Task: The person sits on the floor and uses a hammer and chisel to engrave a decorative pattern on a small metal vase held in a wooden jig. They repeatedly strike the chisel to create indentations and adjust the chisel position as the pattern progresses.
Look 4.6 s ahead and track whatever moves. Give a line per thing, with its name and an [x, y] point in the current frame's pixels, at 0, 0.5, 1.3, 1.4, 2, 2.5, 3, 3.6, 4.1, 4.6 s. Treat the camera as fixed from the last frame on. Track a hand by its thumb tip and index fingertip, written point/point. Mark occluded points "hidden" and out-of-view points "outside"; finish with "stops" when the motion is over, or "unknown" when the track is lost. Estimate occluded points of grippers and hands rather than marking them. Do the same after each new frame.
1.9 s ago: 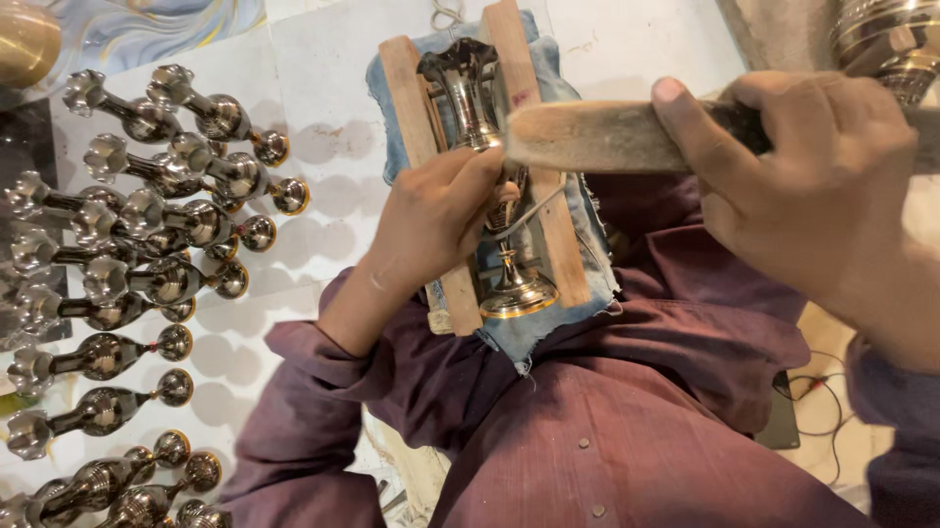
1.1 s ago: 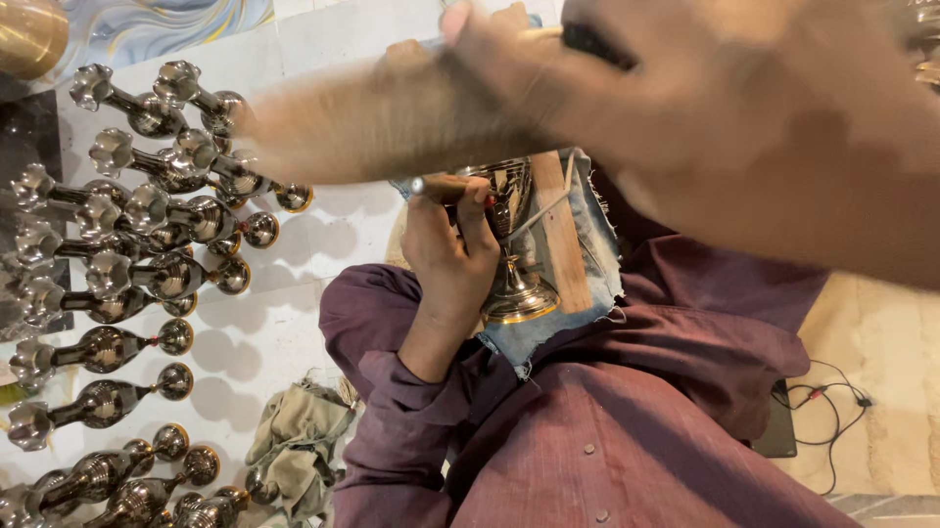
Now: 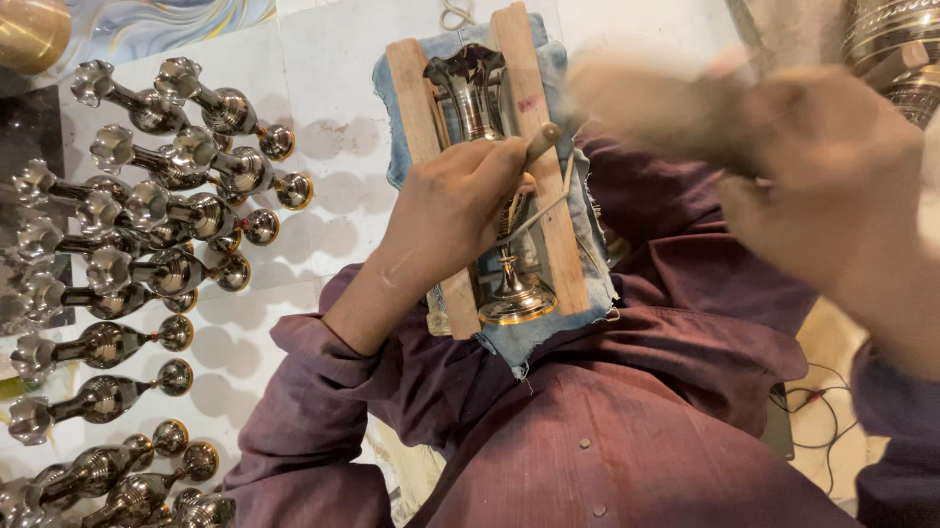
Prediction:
wooden mallet stick: [690, 117] [767, 166] [695, 189] [695, 182] [789, 111] [642, 74] [632, 10] [429, 59] [558, 20] [686, 79]
small engraving chisel: [532, 151] [570, 179] [565, 152] [574, 169] [559, 154] [493, 147] [441, 159] [417, 176] [458, 147] [525, 123]
left hand: [523, 181]/[519, 160] [541, 204]/[551, 176] [529, 183]/[560, 147] [528, 189]/[565, 162] [520, 180]/[562, 146] [502, 178]/[493, 137] [471, 168]/[452, 166] [460, 170]/[439, 179] [481, 158]/[456, 135] [522, 156]/[507, 127]
right hand: [739, 168]/[753, 72] [699, 218]/[742, 157] [621, 249]/[634, 220] [648, 231]/[671, 203] [701, 159]/[740, 131] [733, 107]/[740, 56] [680, 58]/outside outside [689, 24]/outside [730, 109]/[744, 54]

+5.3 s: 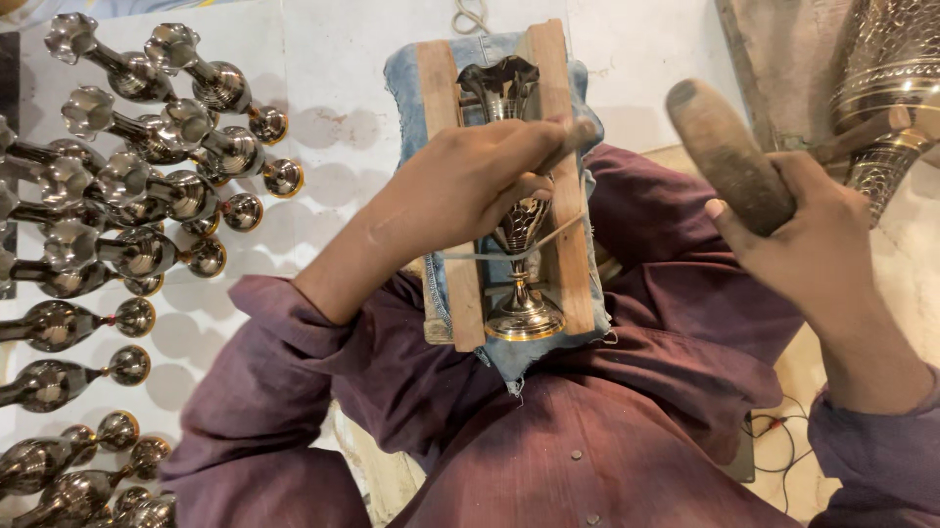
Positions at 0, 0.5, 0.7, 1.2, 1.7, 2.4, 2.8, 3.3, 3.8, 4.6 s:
wooden mallet stick: [734, 164] [732, 179] [722, 160] [642, 56] [529, 63] [561, 44] [437, 94] [565, 3] [650, 47] [752, 55]
small engraving chisel: [561, 150] [596, 179] [581, 168] [496, 159] [460, 170] [433, 160] [428, 176] [470, 145] [495, 143] [525, 156]
left hand: [547, 186]/[561, 142] [539, 197]/[590, 175] [544, 193]/[573, 166] [514, 184]/[498, 160] [489, 184]/[472, 185] [482, 170]/[454, 165] [469, 172]/[443, 183] [503, 167]/[477, 158] [518, 173]/[499, 142] [514, 185]/[522, 145]
right hand: [714, 208]/[760, 177] [754, 194]/[807, 158] [753, 186]/[800, 125] [744, 103]/[724, 54] [681, 84]/[655, 33] [702, 29]/outside [627, 38]/outside [715, 29]/outside [743, 68]/[725, 19] [775, 89]/[776, 23]

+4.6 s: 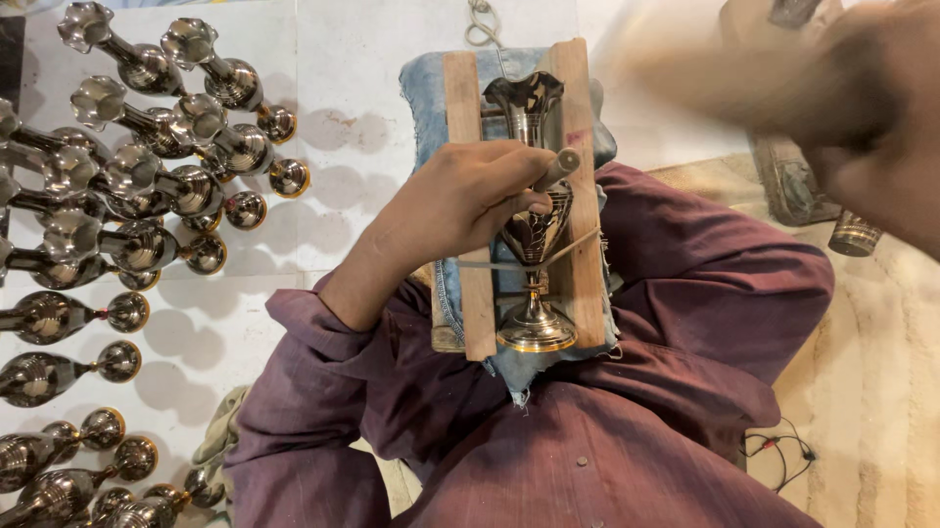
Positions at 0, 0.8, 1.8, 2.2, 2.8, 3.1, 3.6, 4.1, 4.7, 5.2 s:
wooden mallet stick: [778, 88] [478, 67] [573, 41] [566, 31] [628, 67] [720, 104] [782, 160] [783, 122] [680, 187] [739, 244]
small engraving chisel: [552, 175] [455, 171] [486, 162] [485, 174] [497, 159] [551, 154] [562, 152] [559, 161] [564, 180] [635, 219]
left hand: [539, 202]/[550, 164] [496, 182]/[476, 184] [512, 184]/[491, 181] [515, 188]/[497, 184] [530, 180]/[502, 181] [563, 184]/[548, 154] [556, 190]/[555, 160] [552, 194]/[541, 171] [568, 217]/[566, 178] [586, 233]/[601, 214]
right hand: [799, 121]/[805, 58] [679, 73]/[657, 34] [705, 54]/[679, 15] [700, 63]/[708, 22] [733, 85]/[715, 33] [776, 160]/[802, 94] [744, 195]/[810, 148] [771, 163]/[808, 107] [653, 254]/[701, 201] [678, 259]/[718, 246]

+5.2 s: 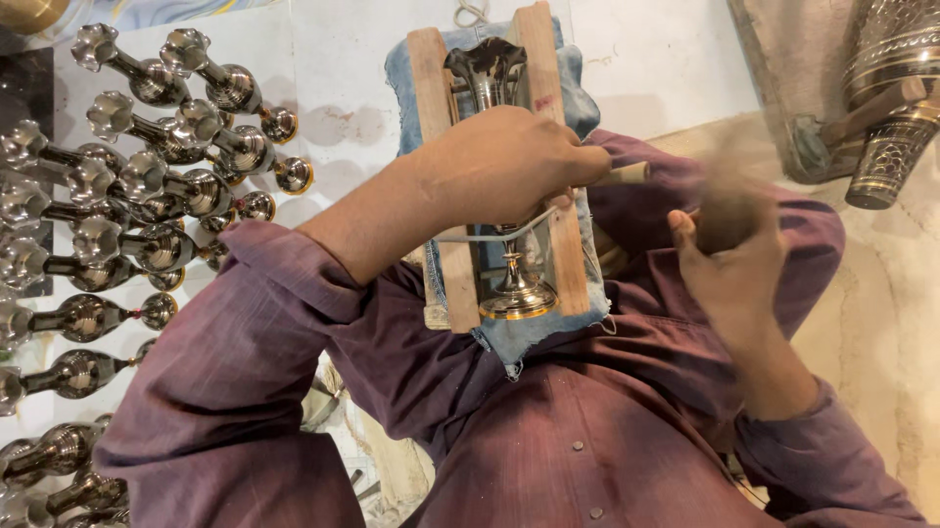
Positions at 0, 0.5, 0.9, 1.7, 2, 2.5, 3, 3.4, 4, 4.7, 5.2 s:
wooden mallet stick: [730, 198] [785, 109] [634, 112] [691, 135] [783, 176] [703, 226] [561, 349] [525, 365] [556, 357] [571, 115] [572, 102]
small engraving chisel: [609, 176] [550, 135] [471, 189] [557, 155] [602, 180] [597, 163] hidden hidden hidden [447, 188] [482, 168]
small engraved metal vase: [508, 229] [508, 229] [508, 229] [508, 229] [508, 229] [508, 229] [507, 175] [501, 179] [505, 179] [504, 197] [504, 197]
left hand: [561, 194]/[575, 174] [543, 167]/[545, 134] [503, 188]/[483, 186] [551, 176]/[546, 158] [564, 205]/[576, 182] [547, 181]/[572, 166] [496, 336]/[505, 302] [503, 334]/[500, 295] [491, 324]/[499, 299] [480, 188]/[459, 189] [501, 182]/[486, 166]
right hand: [668, 219]/[708, 202] [715, 174]/[785, 119] [732, 135]/[760, 102] [733, 173]/[779, 111] [697, 208]/[739, 191] [654, 238]/[693, 230] [587, 354]/[591, 307] [559, 377]/[545, 313] [577, 363]/[566, 319] [688, 150]/[615, 64] [710, 124]/[616, 53]

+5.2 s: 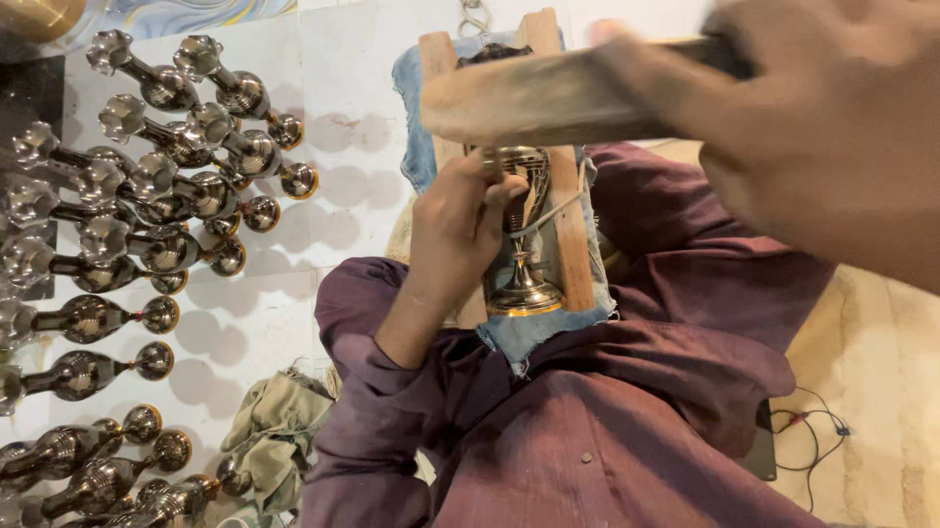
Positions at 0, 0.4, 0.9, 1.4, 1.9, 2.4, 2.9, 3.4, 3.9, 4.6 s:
wooden mallet stick: [580, 97] [719, 179] [765, 181] [587, 97] [367, 176] [434, 152] [496, 130] [701, 154] [750, 215] [717, 151]
small engraving chisel: [489, 167] [572, 184] [580, 179] [481, 162] [467, 175] [455, 186] [466, 187] [565, 175] [580, 204] [550, 174]
left hand: [507, 181]/[493, 165] [543, 199]/[570, 175] [539, 199]/[577, 171] [503, 176]/[488, 157] [479, 210]/[437, 185] [488, 186]/[469, 188] [497, 186]/[489, 189] [545, 199]/[548, 178] [538, 216]/[568, 194] [525, 192]/[533, 168]
right hand: [712, 118]/[622, 48] [735, 222]/[746, 152] [747, 215]/[790, 136] [714, 143]/[635, 65] [510, 182]/[381, 79] unknown

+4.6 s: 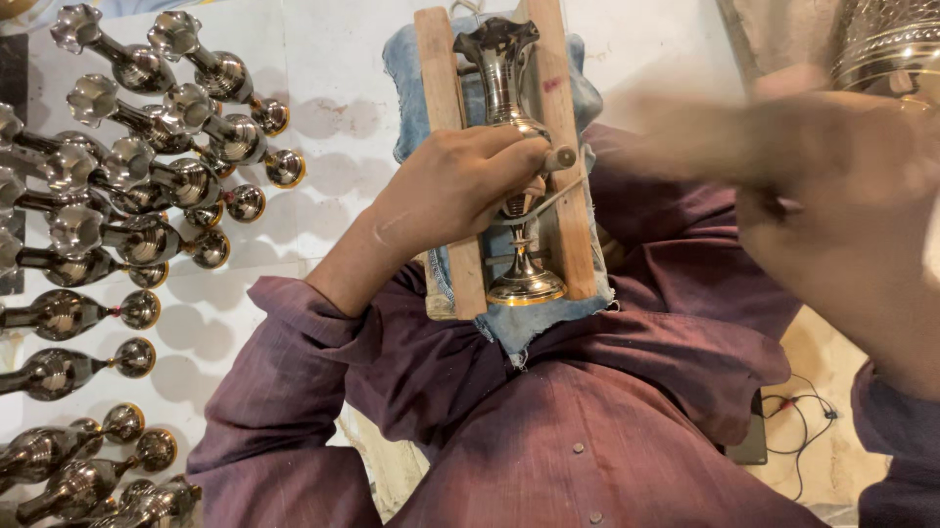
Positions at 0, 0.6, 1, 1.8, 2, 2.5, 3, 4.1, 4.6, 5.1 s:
wooden mallet stick: [720, 139] [584, 103] [414, 141] [454, 85] [468, 51] [356, 118] [494, 59] [689, 131] [698, 130] [796, 133]
small engraving chisel: [552, 161] [480, 162] [443, 183] [436, 158] [434, 150] [433, 167] [455, 149] [549, 149] [567, 155] [568, 166]
left hand: [526, 180]/[535, 156] [497, 175]/[486, 163] [471, 187]/[453, 180] [470, 154]/[444, 140] [478, 152]/[442, 146] [471, 159]/[438, 167] [485, 153]/[463, 159] [534, 179]/[538, 145] [540, 179]/[553, 150] [535, 189]/[563, 162]
right hand: [759, 170]/[774, 96] [698, 115]/[654, 34] [547, 138]/[453, 37] [546, 50]/outside [644, 75]/[609, 11] [573, 83]/[526, 38] [651, 55]/[628, 17] [730, 162]/[753, 113] [715, 163]/[747, 119] [715, 169]/[759, 133]

